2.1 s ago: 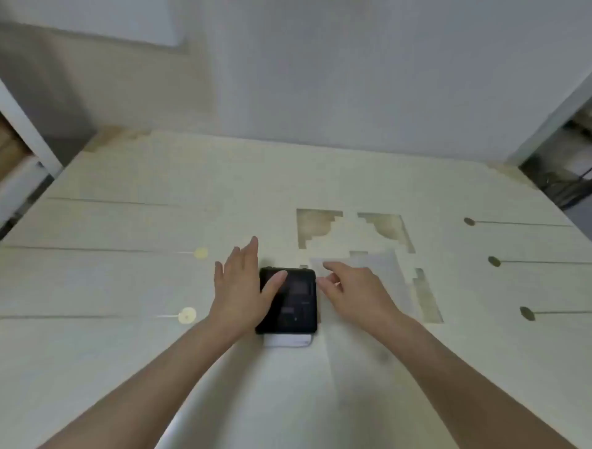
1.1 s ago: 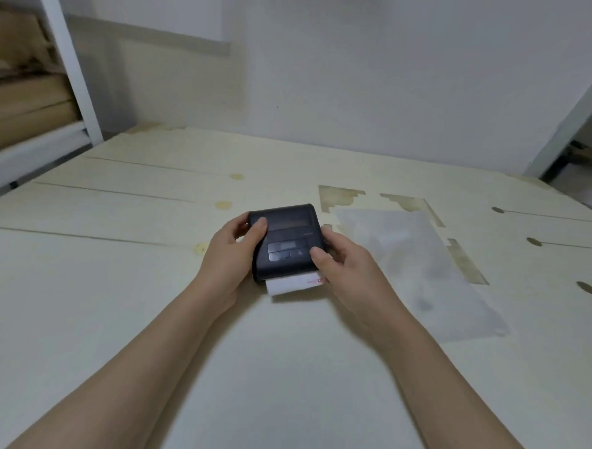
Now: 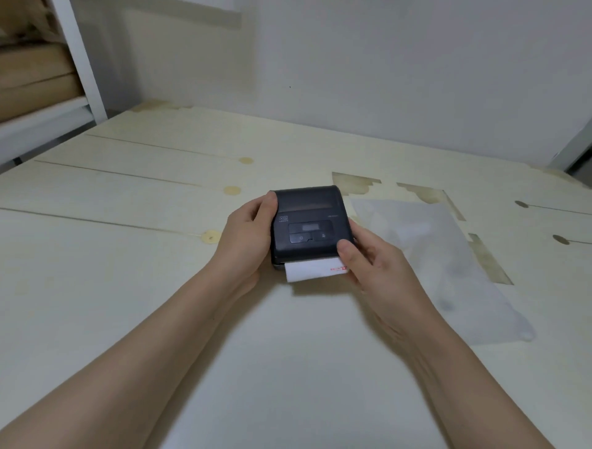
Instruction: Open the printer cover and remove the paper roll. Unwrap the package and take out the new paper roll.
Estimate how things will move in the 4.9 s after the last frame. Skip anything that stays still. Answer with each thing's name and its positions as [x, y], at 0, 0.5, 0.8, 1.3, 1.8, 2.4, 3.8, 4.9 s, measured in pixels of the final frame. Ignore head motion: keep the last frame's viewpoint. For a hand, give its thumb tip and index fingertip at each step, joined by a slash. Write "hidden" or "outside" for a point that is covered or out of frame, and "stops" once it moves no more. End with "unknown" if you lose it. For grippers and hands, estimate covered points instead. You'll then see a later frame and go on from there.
black portable printer: [309, 225] [297, 232] [298, 238] [299, 236] [305, 216] [301, 214] [293, 189] [296, 225]
flat white paper strip: [315, 269] [301, 276] [302, 281] [305, 264] [305, 264] [305, 264] [381, 273] outside
translucent plastic bag: [439, 267] [439, 267] [439, 267] [439, 267] [439, 267] [439, 267] [439, 267] [417, 240]
left hand: [273, 192]/[290, 200] [261, 198]/[277, 205] [271, 203]/[269, 188] [279, 280]/[272, 194] [282, 169]/[261, 193] [270, 171]/[282, 178] [344, 244]/[336, 191] [452, 288]/[440, 280]
right hand: [341, 243]/[329, 211] [327, 249]/[319, 226] [328, 253]/[319, 241] [340, 243]/[325, 251] [345, 208]/[340, 184] [331, 210]/[327, 179] [393, 296]/[376, 277] [507, 301]/[496, 299]

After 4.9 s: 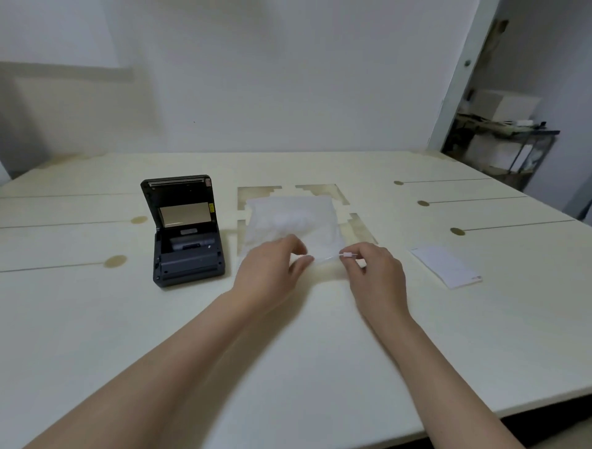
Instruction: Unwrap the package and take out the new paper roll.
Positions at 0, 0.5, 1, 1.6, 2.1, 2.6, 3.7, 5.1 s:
translucent plastic bag: [292, 225] [285, 231] [307, 229] [320, 258] [320, 267] [327, 269] [321, 236] [309, 218]
white paper roll: hidden hidden hidden hidden [313, 229] [325, 247] [319, 249] [316, 248]
left hand: [306, 252]/[303, 250] [355, 248]/[346, 254] [301, 250]/[295, 256] [290, 213]/[290, 207] [297, 246]/[296, 228] [307, 215]/[314, 205] [306, 214]/[307, 216] [319, 270]/[311, 226]
right hand: [348, 252]/[343, 253] [358, 255]/[354, 254] [394, 252]/[391, 254] [397, 202]/[376, 209] [324, 214]/[348, 200] [348, 212]/[340, 221] [322, 230]/[333, 211] [335, 240]/[338, 238]

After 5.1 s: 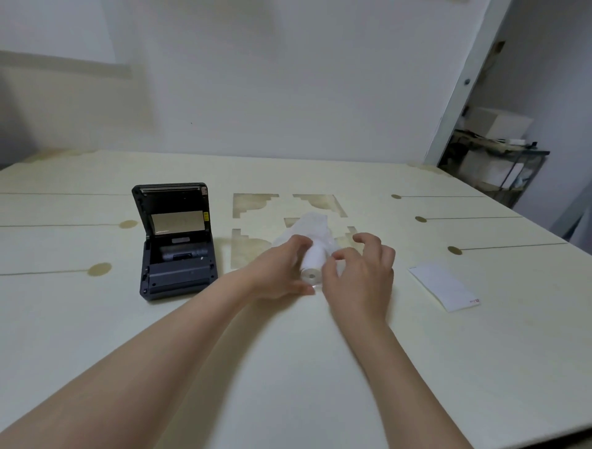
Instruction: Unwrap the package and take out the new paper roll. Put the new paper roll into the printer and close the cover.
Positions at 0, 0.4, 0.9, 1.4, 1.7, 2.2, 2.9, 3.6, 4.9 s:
translucent plastic bag: [308, 233] [304, 234] [308, 233] [302, 245] [262, 220] [245, 228] stops
white paper roll: [314, 264] [316, 260] [317, 261] [333, 226] [330, 225] [287, 237] [280, 245] [246, 227] [230, 237]
left hand: [316, 288]/[309, 240] [313, 290]/[309, 235] [317, 281]/[310, 227] [312, 276]/[304, 227] [293, 264]/[288, 203] [264, 222]/[275, 207] [264, 241]/[270, 223] [228, 225]/[226, 207] [217, 233]/[213, 209]
right hand: [334, 258]/[337, 255] [311, 266]/[331, 271] [313, 270]/[327, 270] [333, 245]/[338, 244] [345, 238]/[324, 244] [307, 237]/[284, 258] [286, 248]/[292, 235] [316, 232]/[314, 238] [243, 241]/[238, 221]

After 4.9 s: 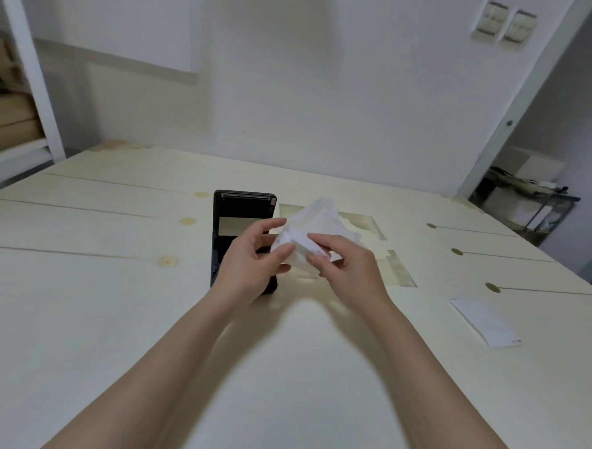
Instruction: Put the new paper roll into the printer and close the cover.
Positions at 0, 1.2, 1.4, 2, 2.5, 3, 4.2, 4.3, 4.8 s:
black portable printer: [236, 231] [236, 231] [236, 231] [236, 231] [236, 231] [236, 231] [242, 237] [244, 238] [247, 253]
white paper roll: [300, 248] [245, 253] [244, 256] [242, 263] [246, 261] [246, 263] [245, 272] [246, 272] [252, 292]
left hand: [291, 243]/[287, 220] [221, 244]/[237, 242] [245, 276]/[241, 257] [229, 290]/[239, 279] [229, 283]/[241, 283] [240, 268]/[240, 271] [240, 270]/[193, 204] [244, 274]/[196, 203] [242, 293]/[241, 257]
right hand: [311, 253]/[307, 234] [264, 260]/[254, 250] [263, 264]/[254, 257] [258, 281]/[251, 276] [258, 287]/[253, 284] [258, 290]/[255, 290] [271, 222]/[265, 213] [272, 234]/[266, 224] [274, 266]/[266, 253]

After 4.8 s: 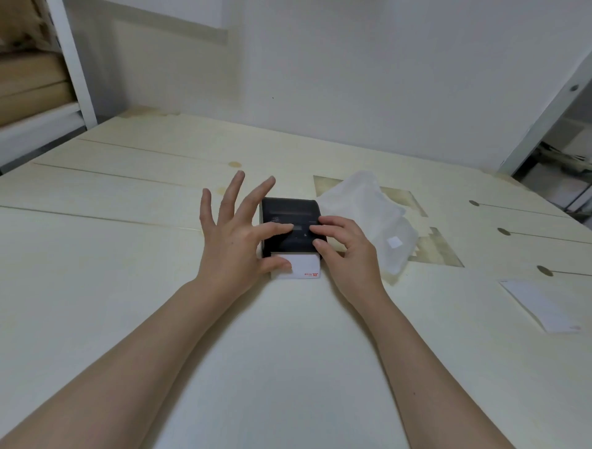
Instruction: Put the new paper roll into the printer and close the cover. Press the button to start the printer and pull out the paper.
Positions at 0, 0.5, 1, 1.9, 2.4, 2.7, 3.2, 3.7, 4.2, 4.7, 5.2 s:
black portable printer: [290, 226] [290, 225] [291, 221] [313, 232] [312, 236] [300, 239] [293, 232] [306, 239] [294, 221] stops
white paper roll: [298, 266] [299, 265] [276, 257] [286, 189] [285, 186] [271, 199] [261, 255] [294, 281] [297, 260] [293, 258] [294, 256]
left hand: [288, 267]/[287, 230] [290, 236]/[275, 213] [278, 219]/[269, 195] [286, 218]/[284, 196] [268, 195]/[283, 207] [259, 197]/[264, 207] [239, 179]/[251, 194] [302, 241]/[290, 200] [285, 233]/[276, 194] [279, 229]/[272, 198] [279, 227]/[272, 195]
right hand: [320, 240]/[312, 226] [318, 240]/[309, 233] [320, 218]/[321, 214] [373, 202]/[330, 208] [374, 203]/[330, 214] [357, 198]/[327, 213] [316, 208]/[304, 210] [340, 196]/[314, 215] [331, 204]/[311, 200] [342, 203]/[311, 200] [347, 203]/[313, 199]

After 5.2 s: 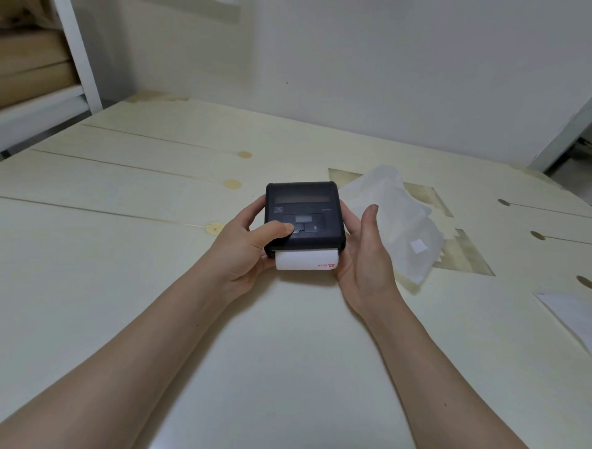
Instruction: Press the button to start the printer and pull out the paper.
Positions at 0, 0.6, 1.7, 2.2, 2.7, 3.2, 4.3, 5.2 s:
black portable printer: [304, 217] [304, 218] [306, 217] [310, 215] [311, 214] [311, 214] [308, 200] [282, 192]
white paper roll: [307, 260] [307, 260] [308, 262] [309, 263] [310, 262] [310, 262] [311, 254] [295, 245]
left hand: [291, 228]/[284, 192] [292, 228]/[283, 191] [293, 230]/[282, 191] [285, 222]/[280, 183] [286, 221]/[281, 182] [288, 222]/[283, 183] [278, 202]/[274, 174] [259, 193]/[244, 175]
right hand: [369, 202]/[330, 196] [367, 203]/[328, 195] [364, 204]/[329, 197] [324, 238]/[321, 199] [325, 237]/[326, 198] [325, 236]/[326, 198] [378, 195]/[334, 181] [310, 248]/[316, 211]

